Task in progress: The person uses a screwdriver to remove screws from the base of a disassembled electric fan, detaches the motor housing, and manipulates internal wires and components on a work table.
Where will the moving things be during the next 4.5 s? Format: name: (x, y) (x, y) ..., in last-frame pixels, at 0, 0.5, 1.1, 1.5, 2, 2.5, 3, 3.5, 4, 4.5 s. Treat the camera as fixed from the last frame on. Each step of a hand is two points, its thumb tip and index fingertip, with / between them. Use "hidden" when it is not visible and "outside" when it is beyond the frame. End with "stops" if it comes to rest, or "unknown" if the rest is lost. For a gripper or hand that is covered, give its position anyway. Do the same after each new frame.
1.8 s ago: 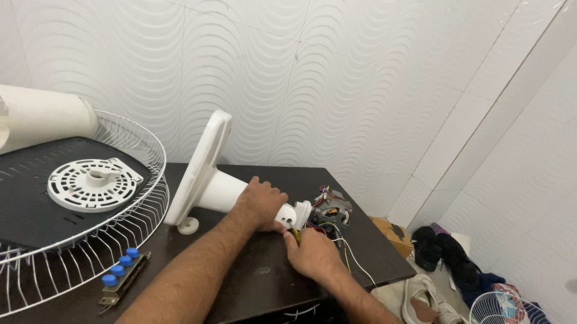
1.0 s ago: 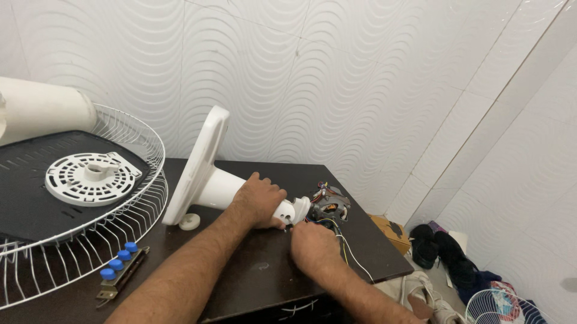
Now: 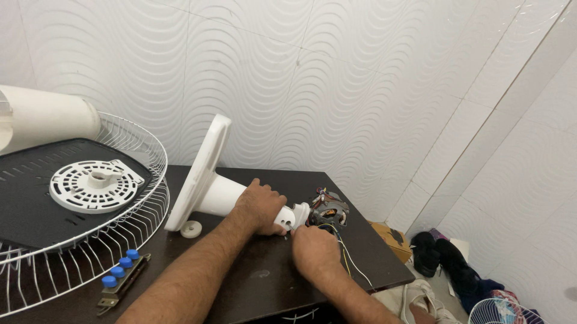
yellow-handled screwdriver: hidden (297, 232) (300, 233) (300, 234) (308, 240) (297, 234) (298, 234) (299, 235) (300, 237) (294, 234)
right hand: (292, 234)/(301, 242) (295, 237)/(303, 241) (300, 235)/(308, 243) (296, 232)/(303, 245) (314, 234)/(298, 247) (297, 239)/(307, 249) (300, 239)/(301, 236) (300, 235)/(309, 249) (303, 233)/(296, 247) (294, 241)/(304, 245)

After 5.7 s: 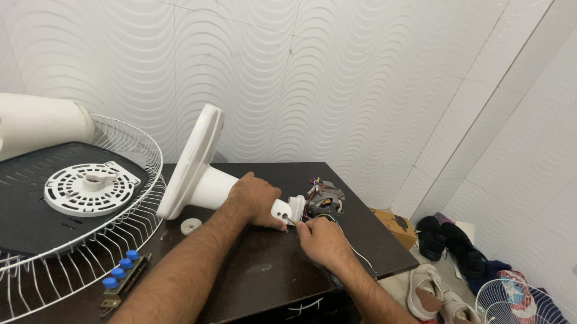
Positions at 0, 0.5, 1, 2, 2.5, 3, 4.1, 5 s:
right hand: (298, 222)/(304, 239) (308, 225)/(301, 246) (300, 230)/(306, 237) (297, 217)/(303, 226) (303, 235)/(299, 225) (300, 226)/(304, 245) (293, 230)/(303, 242) (298, 223)/(309, 236)

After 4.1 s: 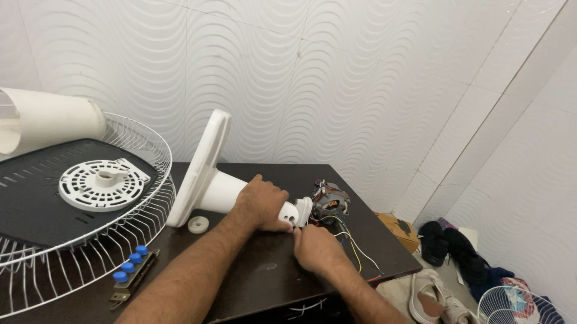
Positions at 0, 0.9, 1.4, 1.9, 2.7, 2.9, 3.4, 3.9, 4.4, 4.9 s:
yellow-handled screwdriver: (297, 229) (299, 227) (303, 231) (306, 234) (301, 228) (303, 228) (296, 227) (306, 229) (311, 235) (320, 231)
right hand: (297, 231)/(306, 244) (303, 225)/(313, 238) (301, 233)/(303, 231) (303, 224)/(301, 242) (302, 227)/(302, 247) (312, 226)/(305, 245) (296, 232)/(307, 241) (299, 231)/(309, 235) (306, 238)/(312, 232) (315, 231)/(321, 228)

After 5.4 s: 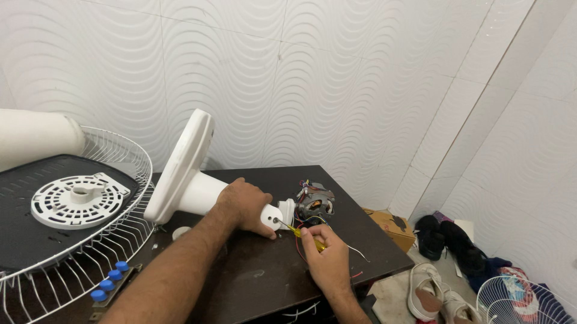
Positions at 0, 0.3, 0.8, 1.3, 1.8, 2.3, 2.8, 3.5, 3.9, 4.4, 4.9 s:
yellow-handled screwdriver: (305, 236) (305, 236) (304, 236) (302, 236) (302, 237) (302, 236) (288, 238) (301, 236) (300, 232) (300, 228) (287, 221)
right hand: (304, 231)/(305, 235) (303, 230)/(305, 236) (299, 233)/(301, 236) (297, 234)/(302, 235) (298, 234)/(302, 234) (298, 233)/(303, 234) (294, 237)/(299, 254) (295, 237)/(302, 236) (297, 238)/(303, 232) (296, 232)/(302, 225) (289, 218)/(301, 222)

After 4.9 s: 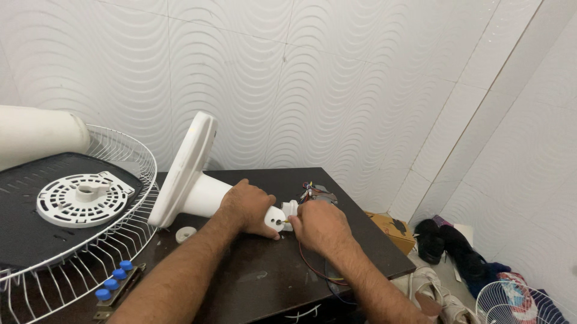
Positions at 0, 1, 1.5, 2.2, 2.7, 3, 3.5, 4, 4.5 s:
right hand: (292, 220)/(304, 223) (290, 223)/(301, 219) (294, 221)/(306, 232) (294, 230)/(302, 234) (291, 224)/(305, 238) (288, 228)/(294, 230) (288, 227)/(305, 237) (289, 221)/(304, 228) (283, 233)/(296, 232)

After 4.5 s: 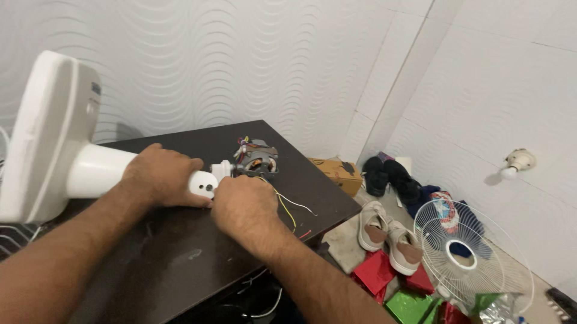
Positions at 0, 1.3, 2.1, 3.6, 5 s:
white fan stand with motor: (105, 172) (114, 171) (113, 172) (119, 172) (114, 173)
left hand: (209, 208)/(193, 176) (209, 207)/(193, 176) (209, 208)/(193, 177) (214, 197)/(193, 174) (211, 203)/(192, 171)
right hand: (213, 205)/(230, 201) (221, 194)/(239, 201) (226, 199)/(244, 202) (225, 197)/(238, 197) (224, 191)/(238, 187)

